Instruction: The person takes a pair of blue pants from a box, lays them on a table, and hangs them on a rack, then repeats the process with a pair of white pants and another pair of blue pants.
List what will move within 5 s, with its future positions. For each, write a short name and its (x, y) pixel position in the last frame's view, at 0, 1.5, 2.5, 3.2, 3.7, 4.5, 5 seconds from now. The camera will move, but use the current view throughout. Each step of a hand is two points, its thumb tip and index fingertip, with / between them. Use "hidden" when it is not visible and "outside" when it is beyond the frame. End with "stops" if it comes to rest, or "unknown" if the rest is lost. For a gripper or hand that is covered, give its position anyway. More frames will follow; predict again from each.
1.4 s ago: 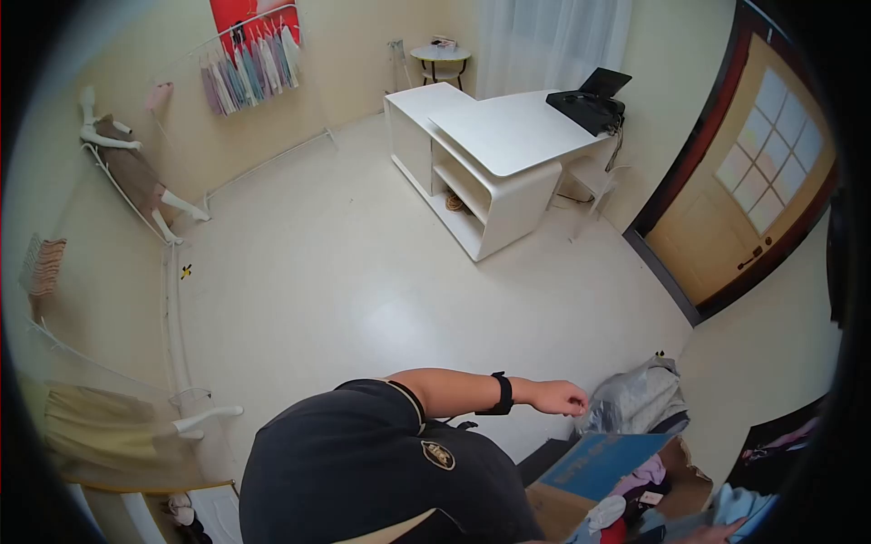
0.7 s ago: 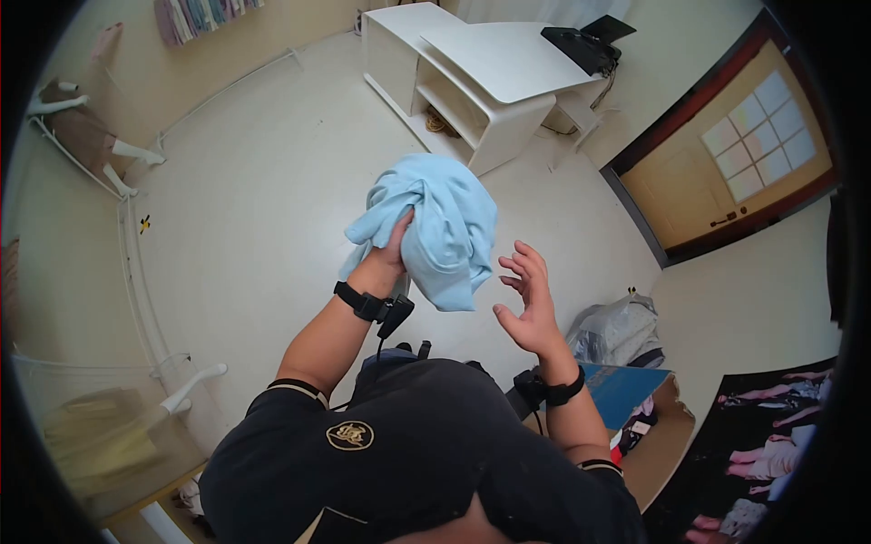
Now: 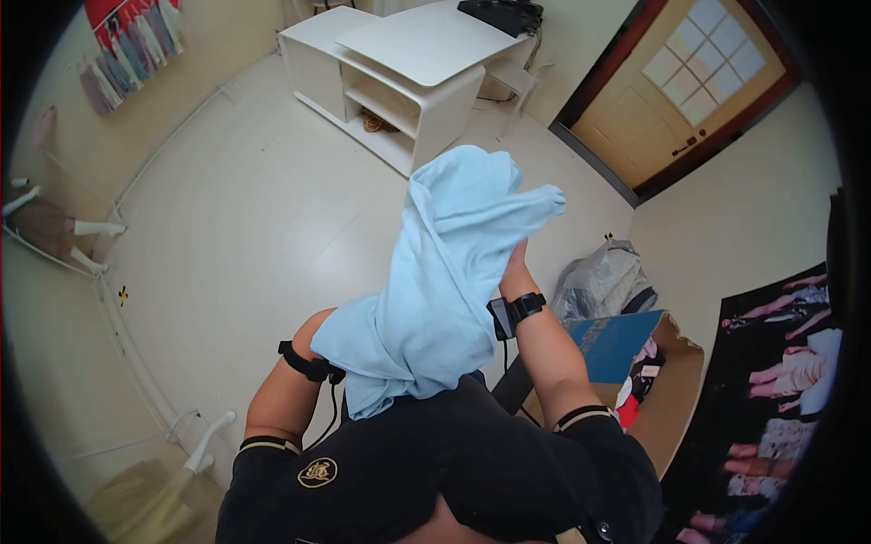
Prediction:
light blue pants: (433, 286) (464, 303) (461, 291) (449, 303) (449, 307) (477, 304) (503, 322)
left hand: (377, 320)/(387, 291) (436, 293)/(459, 272) (410, 283)/(434, 255) (416, 280)/(436, 254) (420, 280)/(437, 246) (463, 311)/(473, 248) (492, 297)/(500, 279)
right hand: (524, 209)/(486, 195) (485, 313)/(510, 258) (488, 306)/(518, 281) (497, 314)/(510, 312) (503, 304)/(507, 287) (536, 284)/(536, 277) (564, 297)/(572, 264)

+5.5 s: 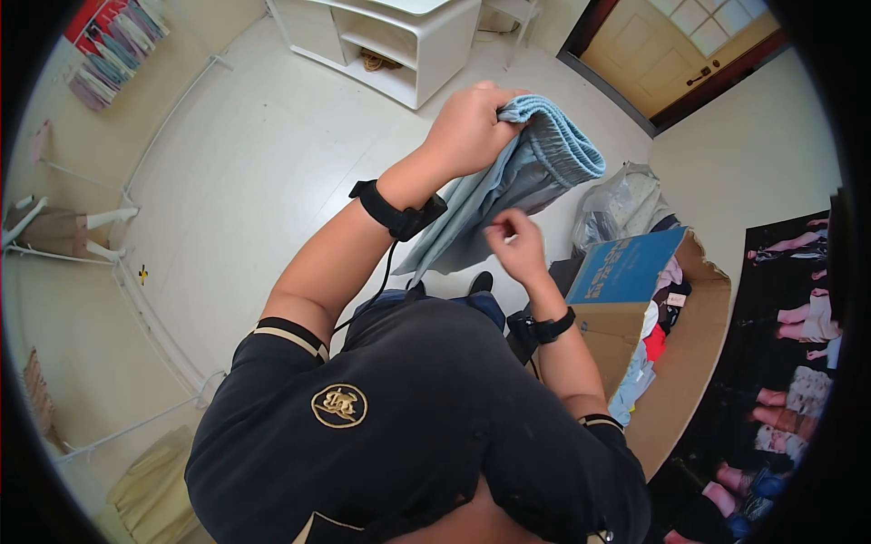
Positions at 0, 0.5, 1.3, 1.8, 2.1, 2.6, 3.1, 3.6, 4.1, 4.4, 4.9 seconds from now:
light blue pants: (517, 177) (502, 136) (475, 165) (456, 130) (394, 114) (396, 161) (408, 158) (395, 82) outside outside (392, 9)
left hand: (525, 120)/(533, 105) (498, 74)/(501, 53) (471, 89)/(467, 99) outside outside (306, 71)/(312, 71) (306, 117)/(312, 126) (299, 31)/(304, 36) outside outside (308, 3)/(314, 7)
right hand: (491, 231)/(499, 223) (458, 212)/(468, 207) (491, 230)/(495, 226) (483, 238)/(483, 236) (493, 203)/(493, 201) (534, 202)/(530, 202) (526, 171)/(524, 173) (512, 87)/(514, 86) outside outside/(454, 1) (416, 10)/(435, 14)

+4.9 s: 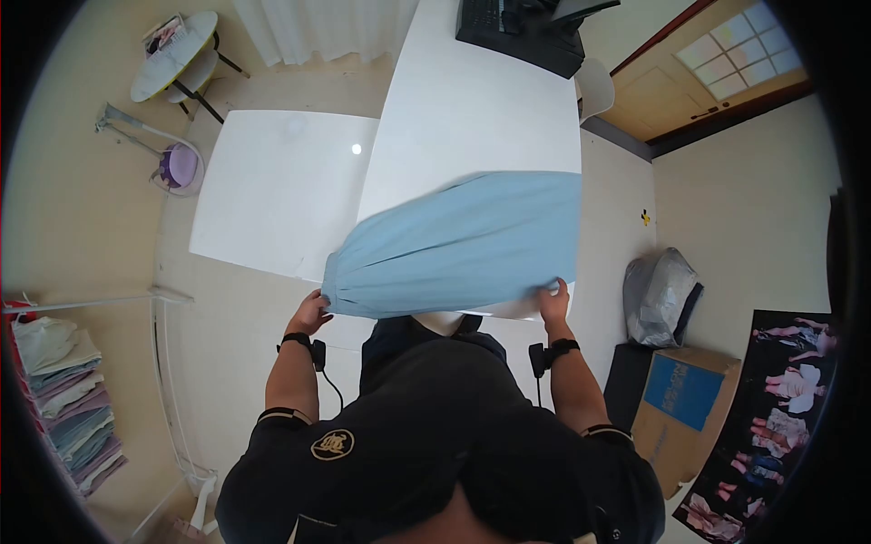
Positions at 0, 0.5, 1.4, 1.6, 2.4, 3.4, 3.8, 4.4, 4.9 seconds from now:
light blue pants: (463, 248) (447, 228) (445, 204) stops
left hand: (328, 302)/(332, 290) (298, 217)/(300, 216) (418, 281)/(394, 248) (419, 284)/(393, 251) (351, 449)/(352, 449) (324, 496)/(331, 491) (314, 489)/(320, 485) (276, 523)/(280, 519) (235, 530)/(239, 527)
right hand: (540, 290)/(557, 278) (527, 293)/(545, 275) (544, 267)/(555, 249) (545, 268)/(556, 249) (505, 233)/(515, 217) (240, 338)/(245, 334) (193, 406)/(197, 402) (179, 438)/(182, 432) (155, 451)/(157, 447)

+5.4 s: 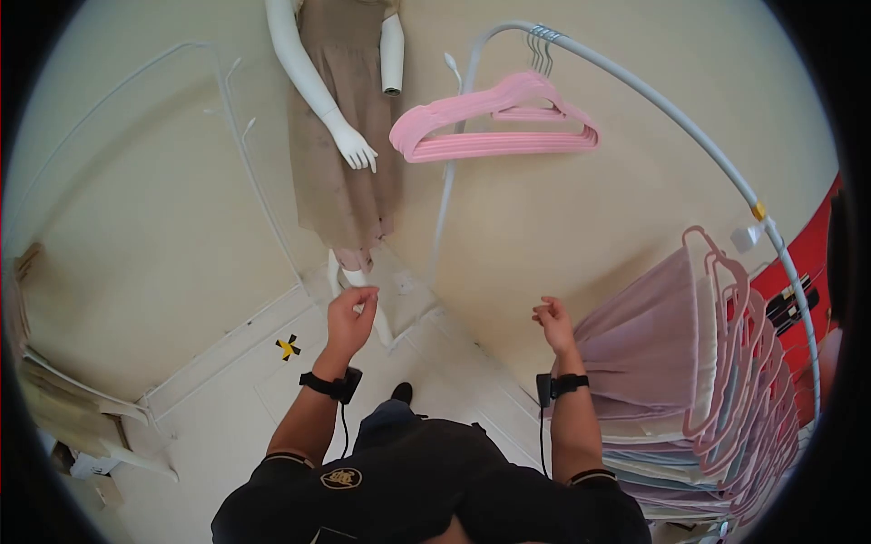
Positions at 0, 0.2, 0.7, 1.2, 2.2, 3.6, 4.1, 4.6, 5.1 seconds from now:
pink plastic hanger: (501, 125) (501, 125) (508, 133) (520, 207) outside hidden hidden hidden hidden
left hand: (373, 300)/(374, 294) (393, 208)/(388, 199) (417, 157)/(408, 145) (404, 215)/(401, 209) (473, 487)/(482, 491) unknown
right hand: (540, 307)/(541, 298) (570, 235)/(575, 224) (597, 151)/(601, 144) (608, 211)/(613, 208) outside unknown

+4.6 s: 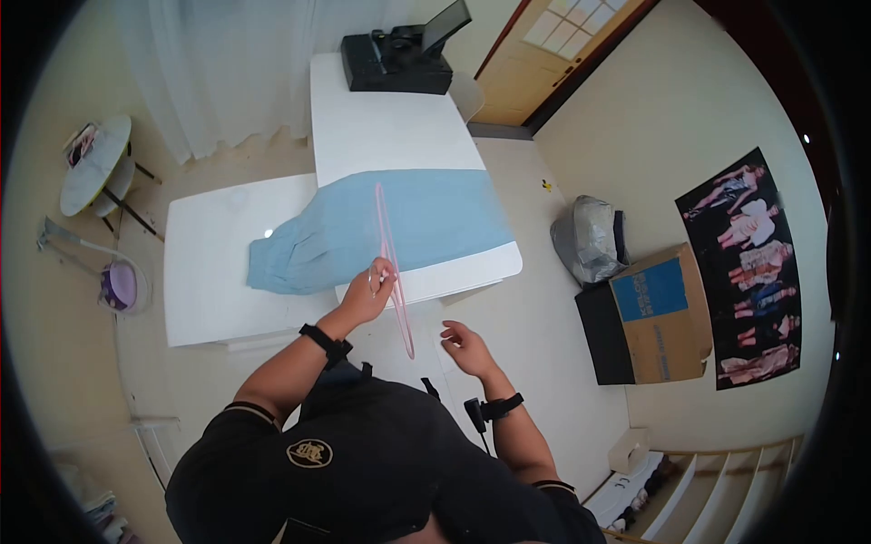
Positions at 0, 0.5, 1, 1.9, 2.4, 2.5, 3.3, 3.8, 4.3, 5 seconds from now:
light blue pants: (388, 224) (388, 224) (388, 224) (388, 224) (388, 224) (388, 224) (386, 225) (363, 225) (354, 228) (345, 209)
pink plastic hanger: (392, 265) (382, 213) (392, 207) (384, 215) (385, 213) (387, 214) (382, 217) (386, 213) (392, 210) (408, 211)
left hand: (389, 278)/(389, 273) (380, 214)/(379, 209) (389, 204)/(381, 187) (377, 208)/(370, 194) (376, 202)/(367, 191) (380, 201)/(371, 188) (380, 203)/(366, 200) (397, 203)/(382, 202) (379, 210)/(368, 207) (292, 139)/(301, 125)
right hand: (443, 345)/(444, 326) (495, 306)/(500, 297) (509, 240)/(515, 243) (508, 236)/(510, 242) (505, 235)/(497, 244) (506, 234)/(494, 241) (422, 206)/(422, 200) (395, 237)/(388, 229) (392, 192)/(394, 184) (405, 186)/(402, 181)

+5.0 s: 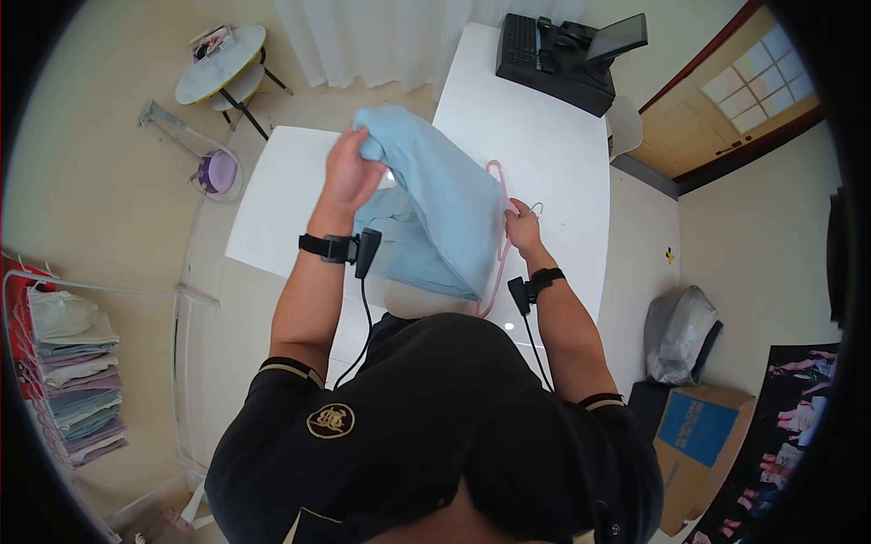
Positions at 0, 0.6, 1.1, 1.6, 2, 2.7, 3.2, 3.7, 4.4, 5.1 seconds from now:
light blue pants: (435, 207) (361, 202) (366, 201) (430, 256) (418, 284) (329, 498) outside outside outside (172, 538)
pink plastic hanger: (501, 238) (455, 240) (515, 226) (557, 254) (482, 322) outside outside outside outside (149, 536)
left hand: (365, 129)/(383, 114) (237, 109)/(260, 85) (217, 170)/(231, 156) (318, 280)/(308, 266) (403, 352)/(384, 303) (349, 492)/(345, 486) outside outside outside outside
right hand: (508, 210)/(510, 202) (471, 204)/(471, 197) (538, 189)/(534, 180) (575, 234)/(579, 205) (547, 276)/(533, 239) outside outside outside outside (154, 534)/(156, 535)

